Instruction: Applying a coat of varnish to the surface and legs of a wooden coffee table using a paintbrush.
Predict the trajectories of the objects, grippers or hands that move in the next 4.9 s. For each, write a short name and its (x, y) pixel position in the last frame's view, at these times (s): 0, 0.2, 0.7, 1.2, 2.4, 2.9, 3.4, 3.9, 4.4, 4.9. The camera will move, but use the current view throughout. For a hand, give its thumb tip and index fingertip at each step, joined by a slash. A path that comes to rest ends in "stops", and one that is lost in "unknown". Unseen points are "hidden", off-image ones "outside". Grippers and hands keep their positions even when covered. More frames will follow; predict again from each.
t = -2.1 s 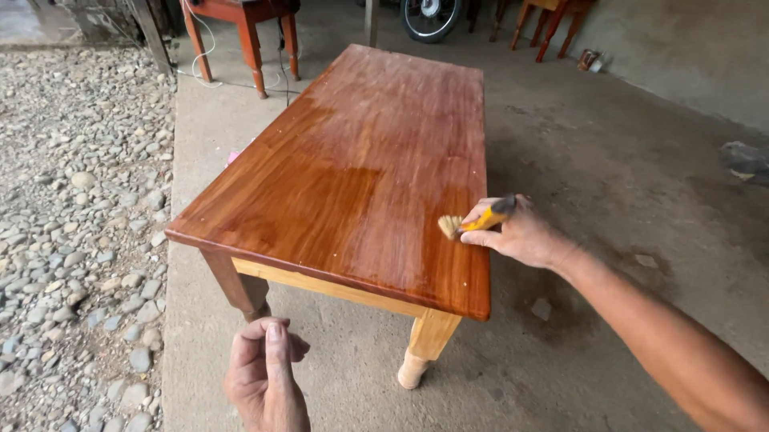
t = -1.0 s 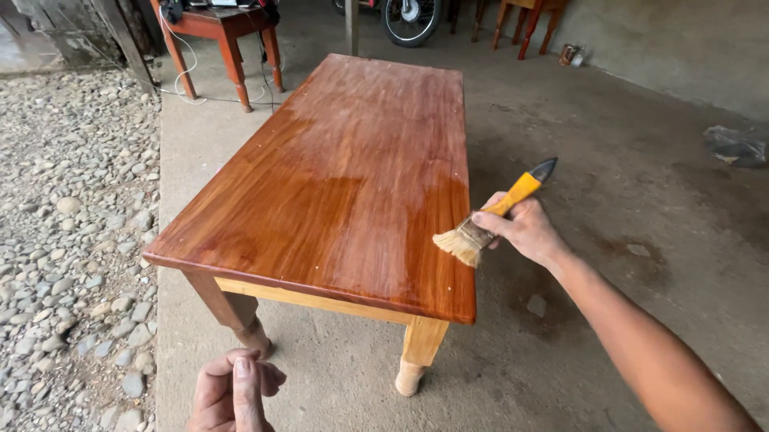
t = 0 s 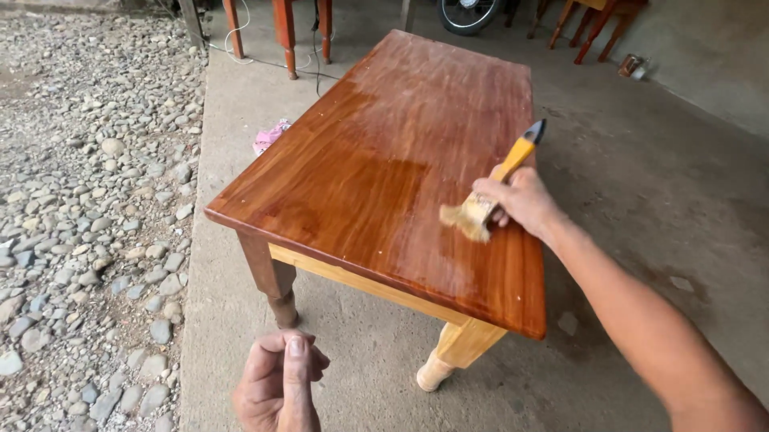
yellow-handled paintbrush: (496, 182) (494, 155) (464, 200) (451, 153) (405, 245) (421, 189) (472, 235) (453, 218) (487, 225) (473, 256)
left hand: (292, 340)/(305, 342) (291, 341)/(305, 348) (300, 340)/(304, 338) (302, 340)/(301, 335) (304, 332)/(288, 315) (298, 342)/(281, 323) (304, 339)/(289, 322) (305, 336)/(290, 319) (308, 334)/(295, 318) (273, 347)/(306, 364)
right hand: (472, 191)/(480, 201) (475, 157)/(486, 164) (435, 217)/(451, 222) (438, 160)/(451, 167) (387, 241)/(405, 243) (404, 200)/(415, 207) (437, 262)/(447, 265) (441, 220)/(458, 227) (462, 236)/(471, 243) (448, 253)/(464, 260)

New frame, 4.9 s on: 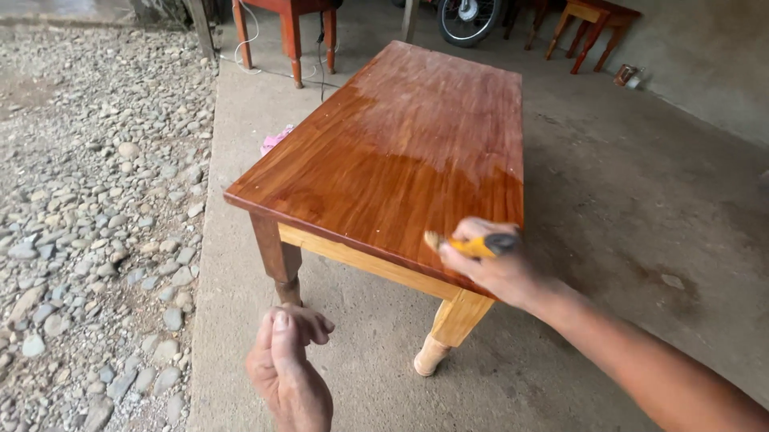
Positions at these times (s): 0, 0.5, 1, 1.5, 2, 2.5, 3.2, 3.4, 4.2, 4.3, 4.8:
yellow-handled paintbrush: (469, 246) (417, 167) (407, 347) (573, 347) (447, 276) (573, 343) (678, 234) (646, 202) (516, 226) (508, 217) (497, 240)
wooden coffee table: (410, 156) (410, 156) (410, 156) (410, 156) (410, 156) (410, 156) (410, 156) (410, 156) (425, 205) (426, 204) (424, 198)
left hand: (281, 315)/(310, 333) (276, 319)/(309, 326) (272, 319)/(301, 321) (286, 326)/(310, 331) (304, 322)/(321, 312) (339, 303)/(323, 297) (370, 335)/(339, 330) (378, 357)/(338, 357) outside outside/(444, 422) (443, 331)/(418, 339)
right hand: (445, 243)/(460, 250) (398, 178)/(406, 180) (383, 318)/(385, 310) (533, 317)/(546, 308) (436, 267)/(448, 271) (569, 329)/(579, 316) (647, 242)/(647, 239) (618, 209)/(613, 208) (515, 205)/(492, 204) (508, 203)/(486, 198) (504, 224)/(487, 219)

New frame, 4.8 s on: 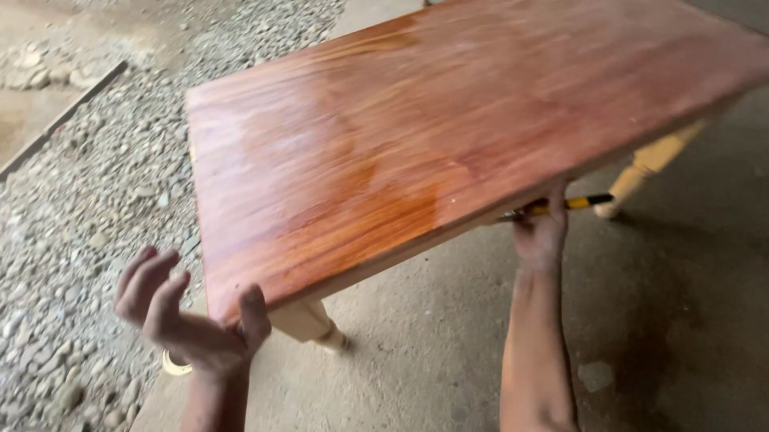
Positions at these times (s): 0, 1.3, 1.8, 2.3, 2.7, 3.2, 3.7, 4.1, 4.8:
yellow-handled paintbrush: (547, 208) (265, 253) (550, 280) (323, 240) (251, 245) (256, 270) (282, 273) (289, 270) (326, 235)
wooden coffee table: (427, 138) (411, 107) stops
open metal varnish can: (178, 361) (178, 361) (178, 361) (178, 361) (134, 228) (172, 249) (218, 252) (236, 251) (248, 256)
left hand: (252, 276)/(176, 271) (213, 276)/(185, 263) unknown
right hand: (561, 188)/(543, 178) (258, 244)/(265, 233) (523, 251)/(550, 253) (314, 237)/(329, 218) (237, 246)/(242, 233) (251, 272)/(255, 257) (260, 274)/(270, 271) (288, 275)/(298, 259) (307, 256)/(322, 252)

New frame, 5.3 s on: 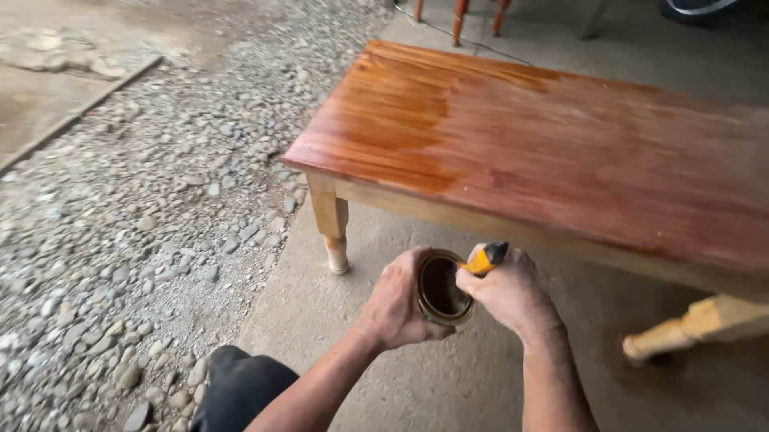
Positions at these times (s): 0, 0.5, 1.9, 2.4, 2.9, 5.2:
yellow-handled paintbrush: (478, 263) (427, 277) (355, 241) (333, 226) (349, 222) (356, 268)
open metal varnish can: (443, 288) (347, 290) (191, 223) (164, 231) (168, 235) hidden
left hand: (450, 330)/(434, 251) (386, 328)/(377, 255) (251, 256)/(191, 207) (217, 255)/(141, 215) (215, 252)/(139, 219) unknown
right hand: (458, 273)/(472, 274) (405, 281)/(423, 281) (345, 238)/(352, 230) (330, 224)/(340, 217) (335, 227)/(342, 217) (371, 254)/(376, 249)

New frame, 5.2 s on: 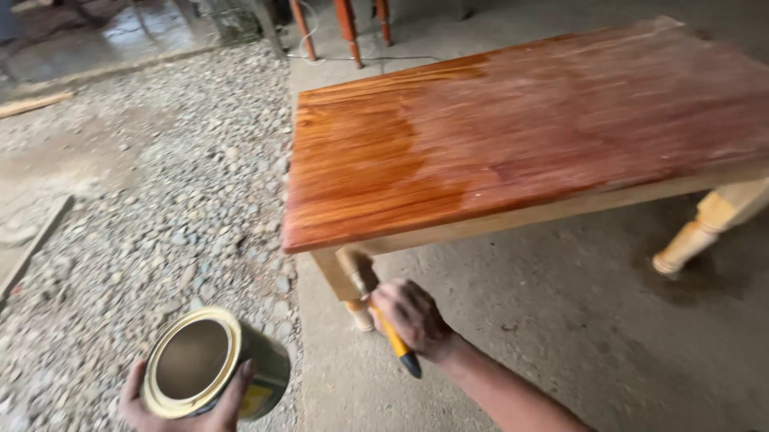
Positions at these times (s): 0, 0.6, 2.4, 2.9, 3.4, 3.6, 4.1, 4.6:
yellow-handled paintbrush: (381, 312) (428, 277) (632, 226) (550, 245) (521, 255) (592, 252) (368, 291) (380, 280)
right hand: (388, 291)/(393, 285) (418, 267)/(418, 266) (631, 216)/(624, 218) (539, 239)/(553, 238) (500, 248)/(505, 244) (560, 236)/(572, 236) (359, 280)/(367, 272) (373, 270)/(379, 262)

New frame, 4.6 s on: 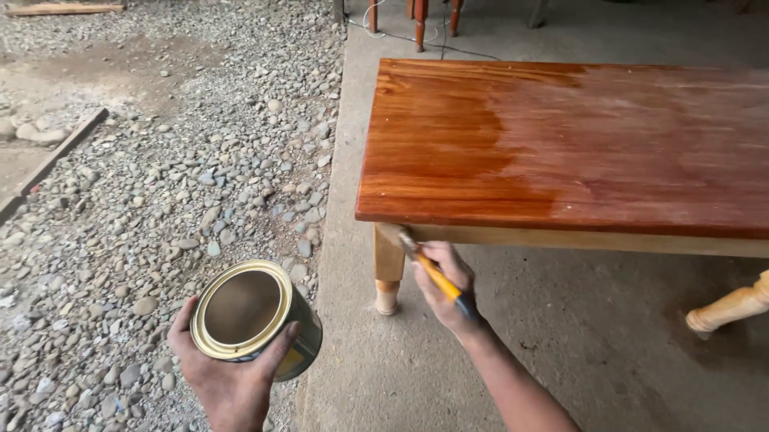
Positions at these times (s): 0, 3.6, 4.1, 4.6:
yellow-handled paintbrush: (429, 269) outside (595, 247) (730, 174)
open metal varnish can: (254, 318) hidden hidden (302, 293)
right hand: (424, 257)/(431, 251) outside (596, 233)/(606, 239) (692, 175)/(697, 180)

